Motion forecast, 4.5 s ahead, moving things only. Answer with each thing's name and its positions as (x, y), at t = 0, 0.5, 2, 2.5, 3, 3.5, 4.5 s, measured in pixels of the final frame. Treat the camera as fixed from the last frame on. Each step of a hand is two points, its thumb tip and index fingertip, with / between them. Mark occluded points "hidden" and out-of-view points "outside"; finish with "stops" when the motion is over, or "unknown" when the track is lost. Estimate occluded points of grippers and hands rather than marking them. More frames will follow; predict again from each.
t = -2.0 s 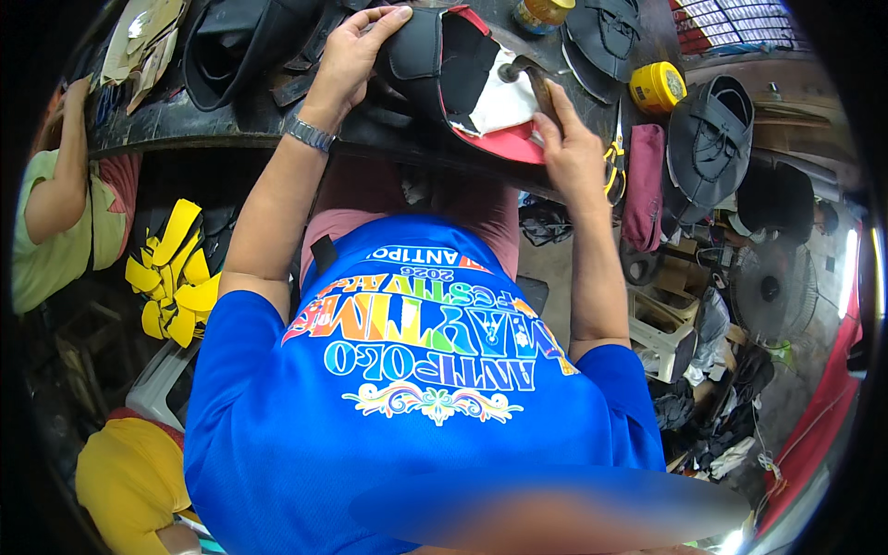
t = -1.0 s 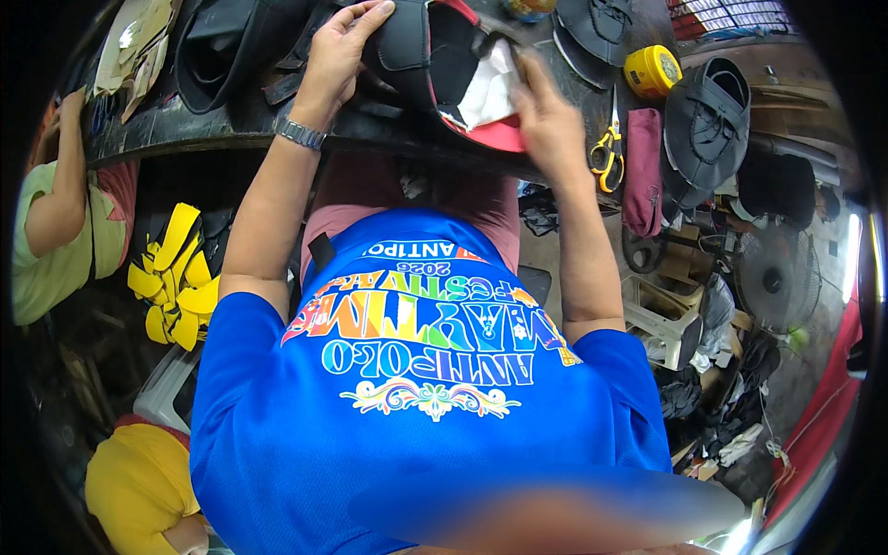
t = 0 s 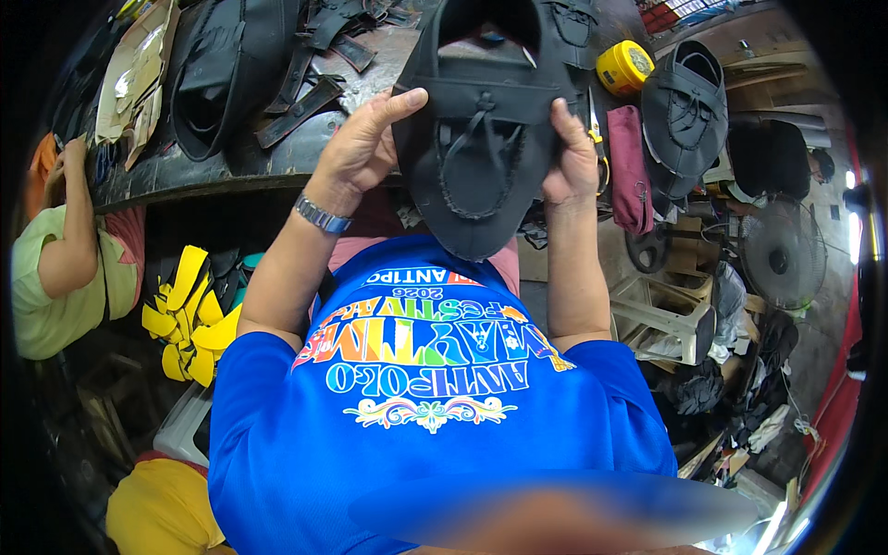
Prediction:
black tasseled loafer upper: (480, 122) (449, 160) (436, 170) (428, 161) (426, 176) (429, 156) (440, 130)
left hand: (420, 95)/(425, 72) (399, 134)/(409, 124) (422, 120)/(428, 109) (393, 142)/(407, 129) (401, 146)/(414, 137) (369, 128)/(401, 125) (381, 85)/(424, 85)
right hand: (562, 103)/(542, 85) (519, 153)/(500, 128) (490, 144)/(470, 120) (508, 133)/(528, 96) (468, 145)/(468, 135) (494, 121)/(553, 65) (520, 105)/(491, 84)

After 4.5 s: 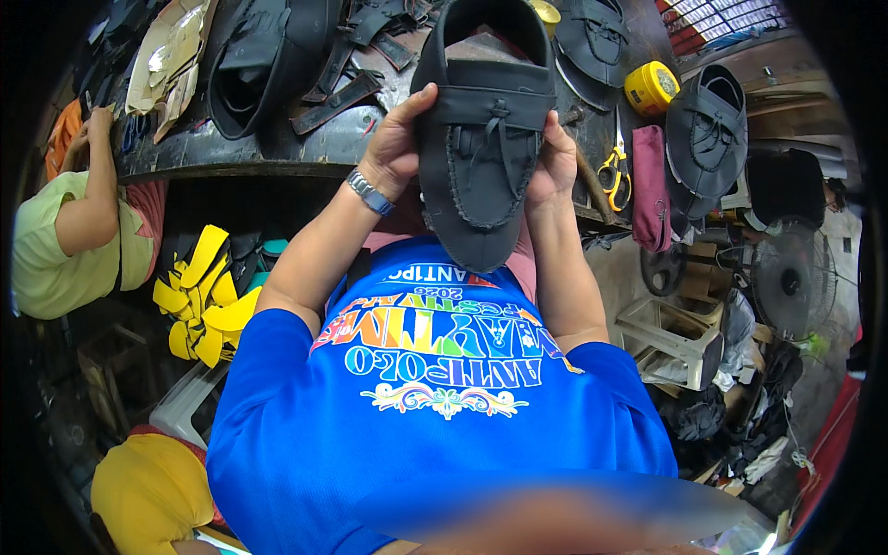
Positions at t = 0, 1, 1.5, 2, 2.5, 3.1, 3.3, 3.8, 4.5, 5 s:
black tasseled loafer upper: (483, 128) (489, 110) (553, 34) (596, 6) (601, 21) (601, 21) (601, 21) (601, 21) (601, 21) hidden
nested black loafer uppers: (708, 133) (708, 133) (708, 133) (708, 133) (708, 133) (694, 135) (696, 134) (700, 140) (684, 71) (604, 14)
left hand: (420, 85)/(461, 88) (438, 72)/(469, 77) (470, 85)/(475, 68) (483, 154)/(483, 146) (479, 150)/(480, 143) (478, 147)/(481, 141) (479, 146)/(481, 140) (483, 148)/(484, 141) (482, 150)/(484, 145) (481, 155)/(481, 148)
right hand: (551, 116)/(525, 93) (522, 133)/(526, 117) (565, 70)/(564, 47) outside (580, 15)/outside (680, 81)/(712, 94) (687, 90)/(705, 96) (705, 96)/(712, 97) (683, 11)/(699, 19) outside

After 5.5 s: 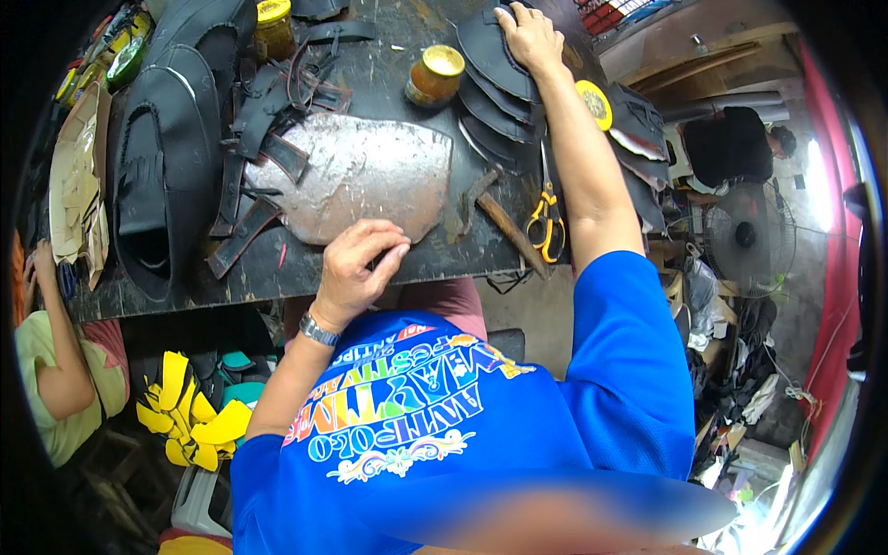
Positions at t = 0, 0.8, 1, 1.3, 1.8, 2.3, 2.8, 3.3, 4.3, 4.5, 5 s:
nested black loafer uppers: (497, 58) (513, 34) (516, 33) (517, 28) (522, 27) (522, 27) (522, 27) (522, 27) (522, 27) (517, 30) (522, 45)
black fringed loafer upper: outside outside outside outside outside (313, 4) (311, 5) (324, 56) (386, 245) (390, 242) (386, 232)
left hand: (401, 249)/(399, 242) (408, 249)/(404, 241) (407, 249)/(404, 241) (408, 250)/(404, 244) (409, 258)/(407, 250) (415, 275)/(413, 262) (413, 278)/(412, 263) (385, 257)/(375, 214) (315, 231)/(343, 215) (317, 230)/(343, 214) (319, 237)/(342, 218)
right hand: (496, 17)/(510, 4) (481, 99)/(513, 38) (482, 81)/(516, 30) (489, 60)/(523, 30) outside outside outside outside (530, 1)/outside outside (487, 12)/(518, 12)

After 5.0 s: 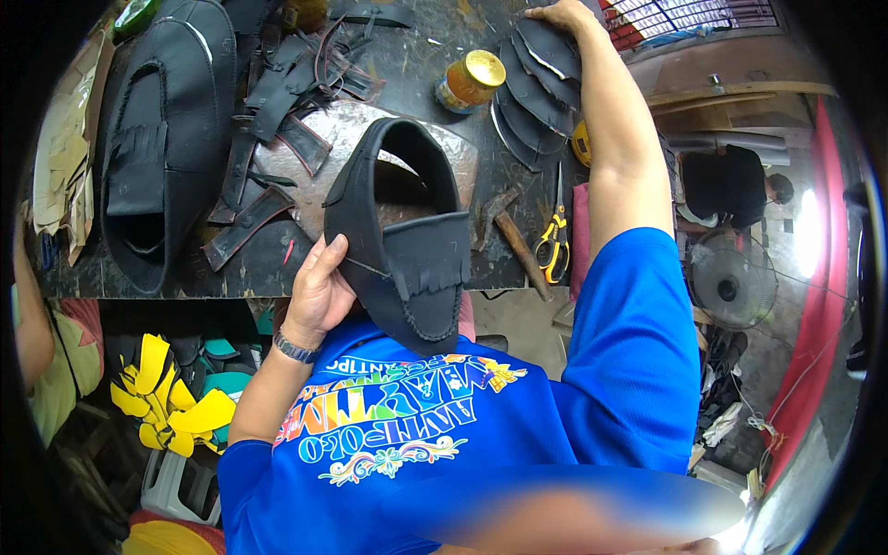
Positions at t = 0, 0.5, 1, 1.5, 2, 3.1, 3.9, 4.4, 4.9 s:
nested black loafer uppers: (551, 58) (563, 62) (566, 63) (602, 43) outside hidden hidden hidden hidden
black fringed loafer upper: (402, 239) (403, 238) (402, 238) (396, 231) (401, 224) (417, 284) (414, 295) (412, 296) (407, 300)
black leather tassel strap: (375, 15) (375, 15) (375, 15) (375, 15) (375, 15) (452, 273) (447, 279) stops
left hand: (329, 234)/(355, 217) (331, 236)/(356, 218) (329, 237)/(355, 216) (319, 236)/(347, 222) (334, 254)/(359, 217) (386, 254)/(423, 242) (393, 274)/(421, 250) (412, 299)/(420, 270) (407, 291)/(413, 266)
right hand: (523, 19)/(554, 24) (542, 10)/(553, 15) (541, 13)/(557, 18) (596, 14)/(604, 1) outside (452, 298)/(461, 292) (442, 297)/(451, 289) (437, 295)/(447, 291) (434, 318)/(438, 281)

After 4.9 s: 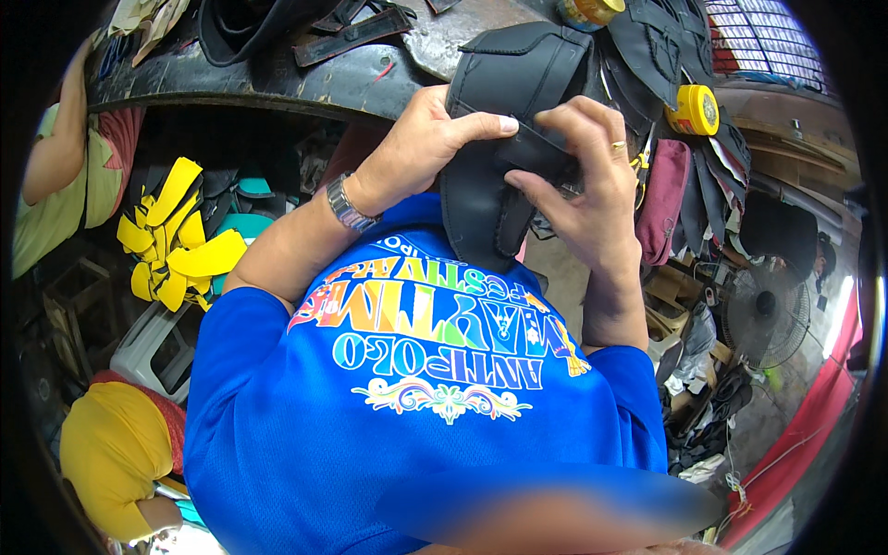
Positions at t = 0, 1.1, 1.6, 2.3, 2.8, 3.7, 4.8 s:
black fringed loafer upper: (499, 146) (498, 152) (495, 144) (486, 146) (478, 147) (456, 162) (447, 160)
black leather tassel strap: (541, 150) (539, 150) (527, 151) (504, 151) (499, 149) (446, 142) (431, 149)
left hand: (507, 127)/(516, 113) (499, 104)/(515, 109) (492, 132)/(496, 118) (466, 124)/(474, 113) (451, 117)/(457, 100) (468, 109)/(469, 95) (449, 110)/(453, 99)
right hand: (524, 169)/(548, 117) (525, 175)/(510, 153) (531, 165)/(554, 126) (547, 159)/(559, 133) (541, 160)/(552, 134) (486, 153)/(511, 96) (488, 154)/(524, 86)

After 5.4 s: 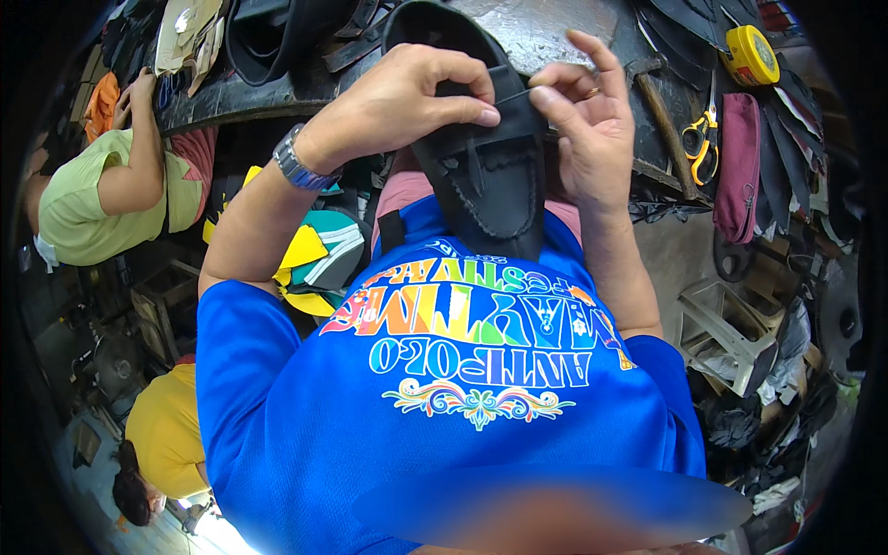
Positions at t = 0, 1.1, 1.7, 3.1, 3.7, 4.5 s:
black fringed loafer upper: (479, 136) (470, 133) (475, 141) (469, 144) (478, 140) (453, 126)
black leather tassel strap: (472, 132) (433, 141) (442, 149) (436, 156) (433, 153) (410, 135)
left hand: (488, 123)/(472, 110) (451, 135)/(451, 118) (471, 141)/(470, 124) (471, 138)/(462, 129) (459, 129)/(452, 121) (429, 115)/(424, 101)
right hand: (542, 94)/(571, 35) (512, 93)/(548, 25) (507, 116)/(508, 35) (502, 129)/(516, 38) (533, 105)/(537, 60) (476, 132)/(469, 101)

